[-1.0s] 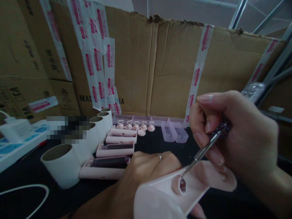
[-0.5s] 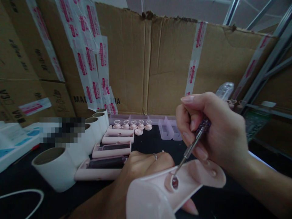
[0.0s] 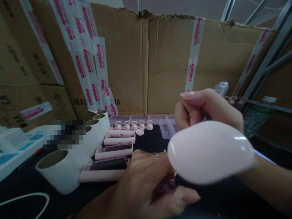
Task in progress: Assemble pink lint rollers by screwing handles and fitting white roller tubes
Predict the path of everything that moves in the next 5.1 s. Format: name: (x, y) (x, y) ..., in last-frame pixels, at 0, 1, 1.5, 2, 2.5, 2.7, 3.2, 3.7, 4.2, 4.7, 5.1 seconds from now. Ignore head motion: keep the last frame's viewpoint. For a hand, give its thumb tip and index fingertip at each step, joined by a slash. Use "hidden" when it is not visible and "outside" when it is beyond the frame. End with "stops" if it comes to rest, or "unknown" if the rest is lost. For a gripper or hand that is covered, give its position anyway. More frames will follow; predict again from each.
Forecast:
clear-handled screwdriver: (211, 107) (201, 155) (178, 129) (169, 139) (170, 130) (159, 148) (166, 141) (209, 149) (204, 120) hidden hidden
pink lint roller housing: hidden (136, 115) (155, 129) (148, 148) stops
translucent pink roller handle: hidden (125, 128) (110, 117) (113, 122) (119, 121) (125, 128) (123, 114) (79, 54) (156, 128) hidden hidden
pink heart-loop end cap: hidden hidden (133, 138) (135, 135) (144, 138) (144, 144) (143, 134) (185, 138) (188, 124) (152, 114) (138, 122)
right hand: (178, 94)/(203, 129) (170, 158)/(160, 136) (169, 137)/(168, 136) (161, 151)/(158, 148) (158, 135)/(152, 133) (140, 151)/(144, 159) (139, 138)/(146, 162) (185, 144)/(190, 161) (186, 127)/(189, 130) (150, 121)/(152, 117) (138, 127)/(138, 122)

